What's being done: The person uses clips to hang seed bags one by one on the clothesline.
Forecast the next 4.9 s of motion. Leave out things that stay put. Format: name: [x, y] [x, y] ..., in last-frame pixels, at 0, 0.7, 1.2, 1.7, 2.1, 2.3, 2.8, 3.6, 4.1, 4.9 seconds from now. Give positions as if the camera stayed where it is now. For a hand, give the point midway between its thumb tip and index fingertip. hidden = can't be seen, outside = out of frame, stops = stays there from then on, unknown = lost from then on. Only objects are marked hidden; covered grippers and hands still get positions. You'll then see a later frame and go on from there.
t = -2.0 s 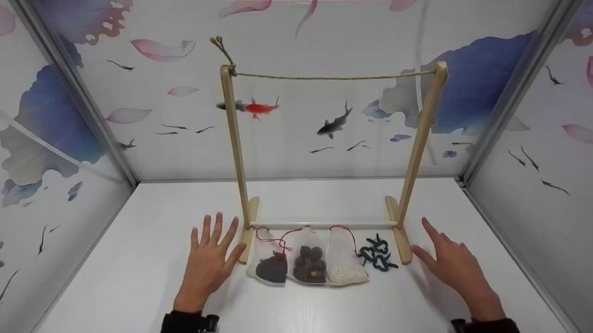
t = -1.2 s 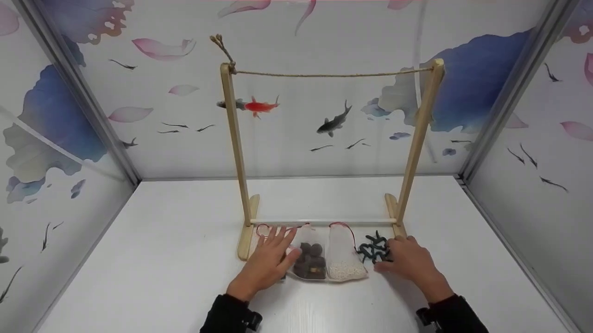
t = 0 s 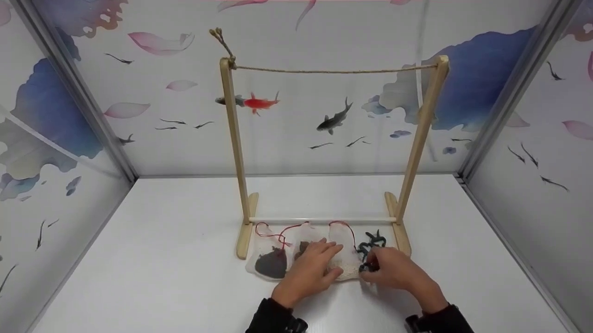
dark green plastic clip: [368, 265] [346, 248] [346, 248] [342, 245] [337, 239] [336, 241] [338, 239] [340, 240] [342, 240] [354, 232]
left hand: [345, 256] [343, 241] [344, 251] [339, 249] [332, 241] [331, 241] [333, 241] [335, 241] stops
right hand: [367, 269] [346, 248] [343, 250] [345, 247] [352, 241] [352, 241] [352, 242] [352, 240] [353, 241] [366, 236]

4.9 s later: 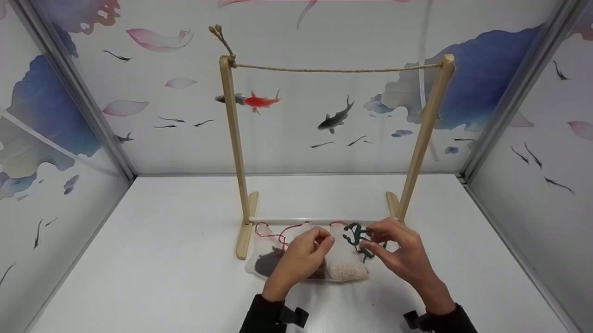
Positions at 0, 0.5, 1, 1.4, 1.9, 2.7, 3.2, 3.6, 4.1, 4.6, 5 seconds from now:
mesh bag of pale seeds: [345, 259] [345, 259] [345, 259] [348, 255] [348, 255] [351, 257] [358, 259] [357, 253] [361, 251] [368, 213] [376, 182]
dark green plastic clip: [356, 234] [371, 225] [375, 225] [374, 225] [374, 225] [374, 226] [377, 224] [381, 223] [385, 222] [394, 205] [416, 168]
left hand: [337, 239] [338, 251] [342, 256] [342, 254] [338, 254] [342, 259] [347, 256] [349, 249] [352, 246] [354, 209] [357, 170]
right hand: [368, 238] [382, 232] [386, 232] [385, 232] [384, 233] [384, 234] [388, 233] [392, 231] [396, 232] [408, 218] [430, 182]

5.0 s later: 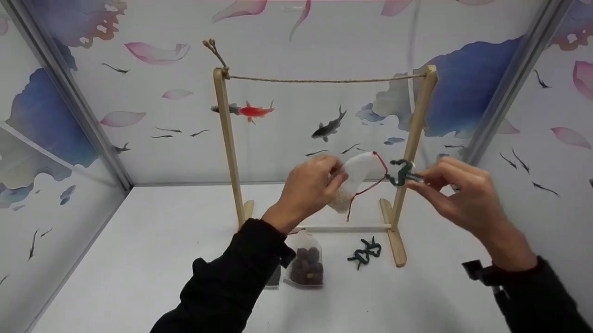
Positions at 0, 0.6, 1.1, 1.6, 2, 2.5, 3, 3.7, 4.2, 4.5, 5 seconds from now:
mesh bag of pale seeds: [352, 183] [365, 132] [368, 118] [369, 117] [372, 119] [371, 120] [371, 127] [375, 131] stops
dark green plastic clip: [403, 173] [407, 87] [406, 76] [402, 82] [399, 88] [393, 85] [393, 90] [389, 96] stops
left hand: [348, 176] [362, 125] [363, 111] [365, 108] [369, 110] [370, 113] [367, 122] [365, 141] [357, 153] [351, 176] [353, 221]
right hand: [417, 187] [425, 90] [425, 74] [418, 81] [411, 89] [403, 88] [399, 92] [400, 120] [405, 145] [398, 171] [380, 212]

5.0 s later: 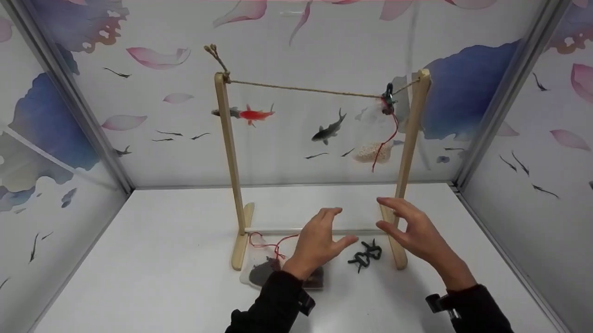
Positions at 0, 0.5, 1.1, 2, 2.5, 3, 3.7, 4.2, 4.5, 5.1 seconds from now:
mesh bag of large round brown seeds: [314, 276] [314, 276] [314, 276] [314, 276] [314, 276] [314, 276] [314, 276] [314, 276] [314, 276] [303, 263]
dark green plastic clip: [360, 260] [360, 260] [360, 260] [363, 271] [364, 268] [360, 262] [346, 254] [309, 243] [289, 240] [283, 243]
left hand: [353, 224] [362, 257] [361, 268] [360, 273] [361, 270] [357, 263] [344, 255] [308, 244] [288, 242] [280, 245]
right hand: [380, 214] [366, 254] [366, 267] [368, 274] [368, 272] [364, 264] [351, 256] [343, 246] [335, 245] [317, 248]

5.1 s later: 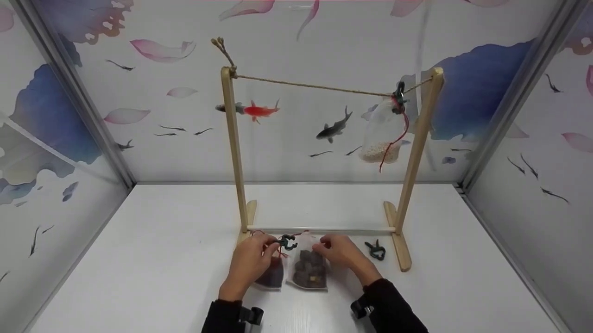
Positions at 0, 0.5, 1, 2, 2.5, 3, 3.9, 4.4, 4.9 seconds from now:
mesh bag of large round brown seeds: [309, 264] [309, 266] [309, 266] [325, 218] [337, 175] [343, 144] [342, 125] [342, 126] [341, 132]
dark green plastic clip: [287, 242] [285, 245] [284, 243] [295, 187] [311, 141] [320, 107] [324, 85] [331, 92] [331, 98]
left hand: [283, 244] [280, 246] [279, 245] [290, 190] [305, 143] [315, 111] [311, 84] [322, 88] [334, 91]
right hand: [320, 248] [320, 249] [322, 249] [334, 202] [347, 156] [356, 121] [356, 101] [351, 96] [351, 101]

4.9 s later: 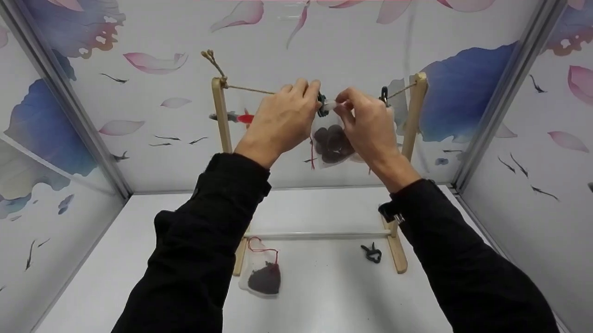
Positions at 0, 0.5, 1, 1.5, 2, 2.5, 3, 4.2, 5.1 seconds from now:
mesh bag of large round brown seeds: [333, 138] [325, 151] stops
dark green plastic clip: [372, 253] [372, 253] [372, 253] [372, 253] [369, 251] [348, 250] [323, 270] [318, 275] [255, 246]
left hand: [323, 98] [320, 116] [316, 168] [326, 212] [326, 241] [328, 251] [318, 271] [314, 277] [251, 248]
right hand: [340, 107] [343, 129] [360, 190] [368, 245] [372, 260] [348, 253] [326, 272] [320, 278] [298, 263]

